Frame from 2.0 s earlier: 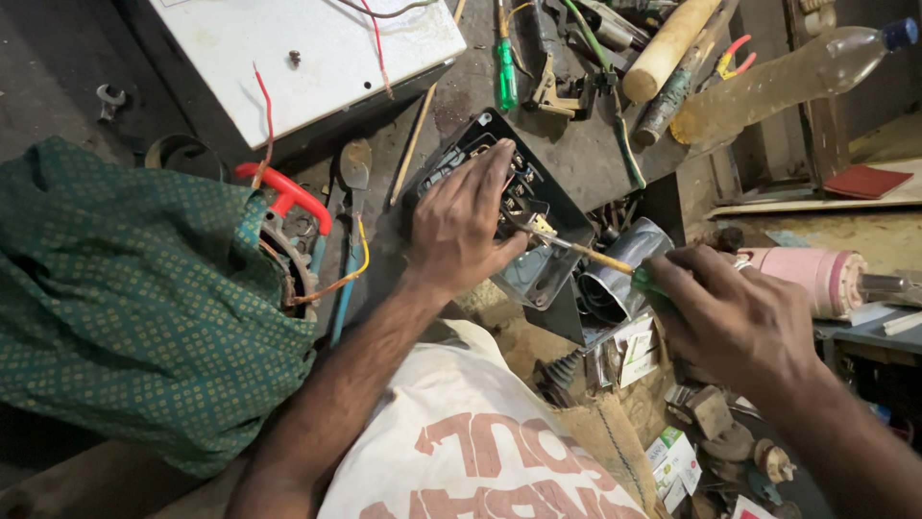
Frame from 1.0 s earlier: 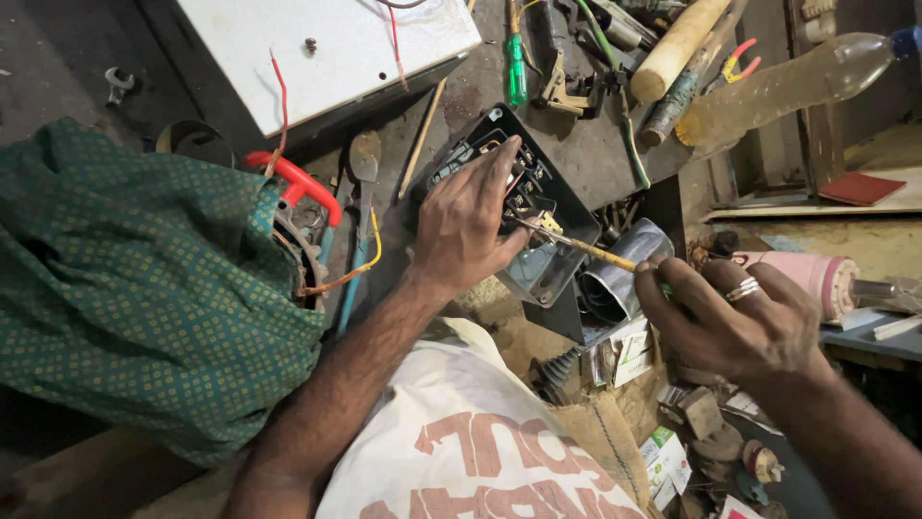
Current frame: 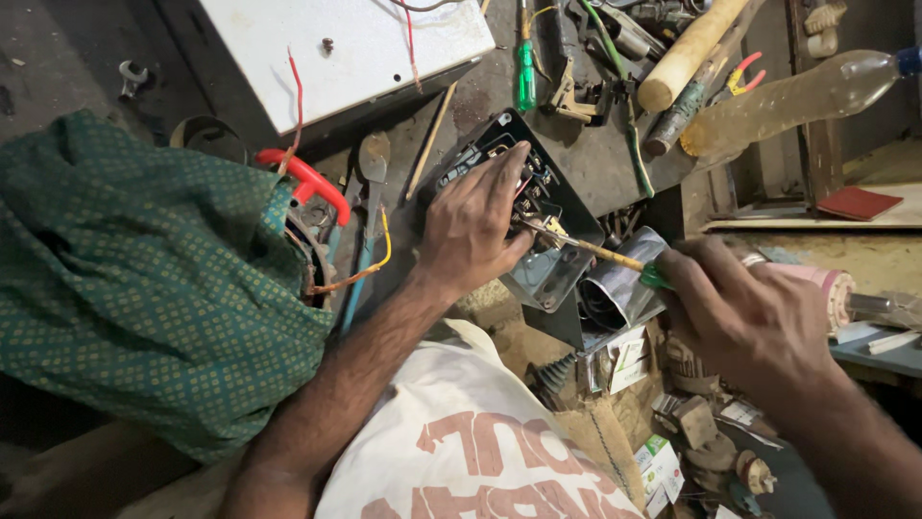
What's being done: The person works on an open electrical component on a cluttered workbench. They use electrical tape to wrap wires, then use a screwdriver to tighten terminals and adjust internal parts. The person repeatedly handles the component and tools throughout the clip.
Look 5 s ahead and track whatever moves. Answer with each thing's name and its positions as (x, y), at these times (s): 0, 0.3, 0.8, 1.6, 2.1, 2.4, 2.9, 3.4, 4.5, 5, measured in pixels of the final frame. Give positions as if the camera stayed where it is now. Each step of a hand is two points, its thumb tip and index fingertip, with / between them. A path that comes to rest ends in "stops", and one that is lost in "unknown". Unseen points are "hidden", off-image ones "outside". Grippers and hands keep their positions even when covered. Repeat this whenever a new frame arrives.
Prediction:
green-handled screwdriver with yellow-sleeved shaft: (622, 261) (623, 258) (622, 258) (620, 260) (610, 250) (603, 248) (602, 242) (599, 232) (657, 212) (640, 215)
left hand: (530, 234)/(516, 141) (530, 233)/(517, 141) (529, 233)/(518, 142) (532, 229)/(514, 138) (525, 224)/(514, 135) (529, 220)/(515, 132) (517, 218)/(512, 137) (513, 212)/(511, 136) (457, 218)/(433, 179) (470, 225)/(457, 214)
right hand: (655, 299)/(669, 261) (644, 298)/(667, 255) (652, 290)/(675, 265) (653, 303)/(673, 269) (664, 297)/(653, 257) (632, 293)/(643, 246) (623, 270)/(634, 239) (620, 258)/(629, 223) (667, 242)/(681, 208) (654, 242)/(661, 219)

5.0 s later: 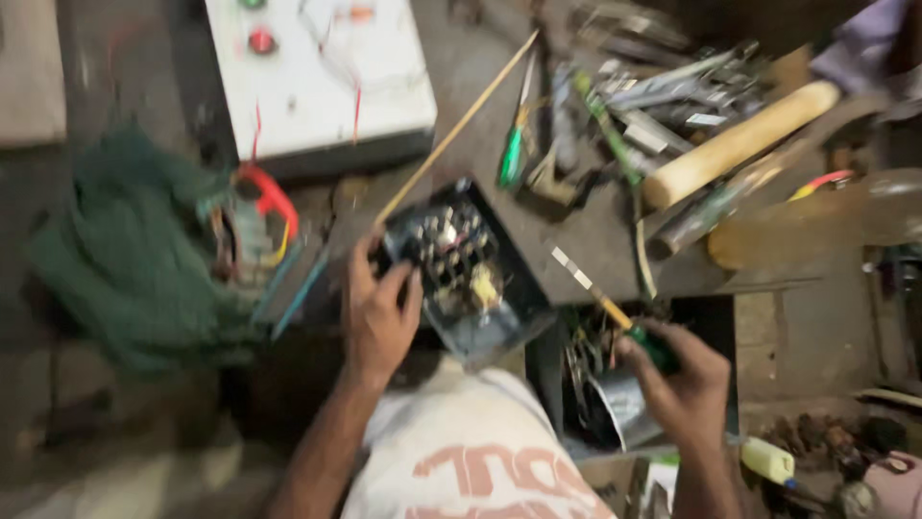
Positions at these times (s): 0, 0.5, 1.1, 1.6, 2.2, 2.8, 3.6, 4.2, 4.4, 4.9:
open black switch box with contactor: (461, 274) (465, 273) (466, 274) (466, 273) (470, 278) (469, 279) (473, 290) stops
green-handled screwdriver with yellow-sleeved shaft: (615, 313) (612, 299) (605, 308) (611, 302) (604, 300) (596, 302) (622, 314) (624, 342) (616, 347) (618, 357)
left hand: (418, 277)/(410, 265) (416, 273)/(404, 258) (413, 278)/(404, 267) (433, 309)/(418, 264) (442, 298)/(423, 253) (437, 291)/(418, 244) (489, 240)/(488, 238) (488, 249)/(517, 245) (504, 254)/(525, 250) (503, 245)/(510, 241)
right hand: (625, 346)/(642, 323) (626, 328)/(641, 306) (616, 336)/(630, 314) (621, 330)/(635, 310) (612, 327)/(626, 307) (603, 328)/(618, 308) (622, 345)/(634, 326) (615, 373)/(635, 357) (608, 378)/(629, 365) (607, 389)/(628, 376)

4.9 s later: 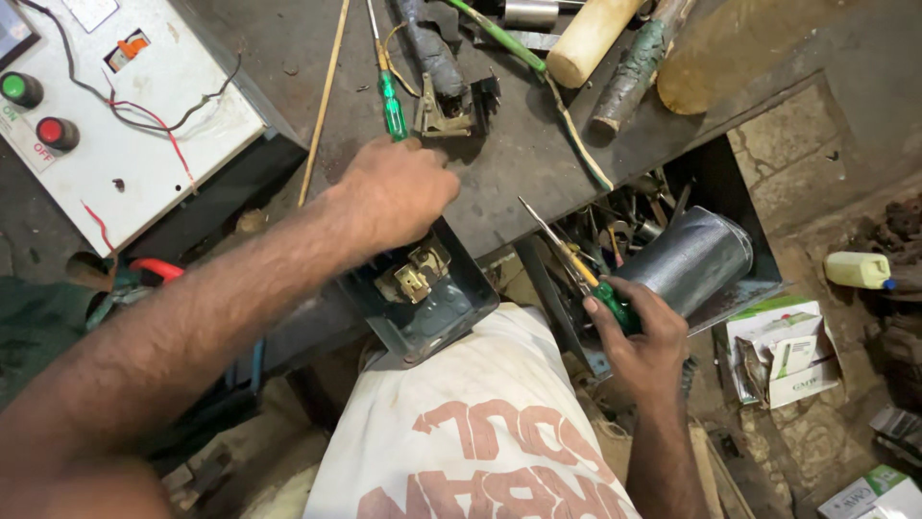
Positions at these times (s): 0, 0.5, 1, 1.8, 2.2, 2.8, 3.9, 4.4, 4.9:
open black switch box with contactor: (408, 270) (408, 270) (408, 270) (408, 270) (408, 270) (402, 255) (368, 180) (412, 245) (397, 237)
green-handled screwdriver with yellow-sleeved shaft: (582, 270) (577, 280) (580, 286) (595, 250) (562, 143) (509, 139) stops
left hand: (421, 204)/(430, 194) (423, 217)/(434, 205) (423, 213)/(433, 210) (349, 165)/(355, 144) (311, 193)/(321, 156) (331, 211)/(337, 182) (353, 404)/(372, 349) unknown
right hand: (591, 301)/(610, 277) (586, 312)/(605, 290) (586, 317)/(607, 296) (602, 286)/(618, 262) (555, 233)/(572, 183) (422, 205)/(388, 173) (436, 217)/(392, 169) (442, 218)/(405, 170) (432, 212)/(391, 165)

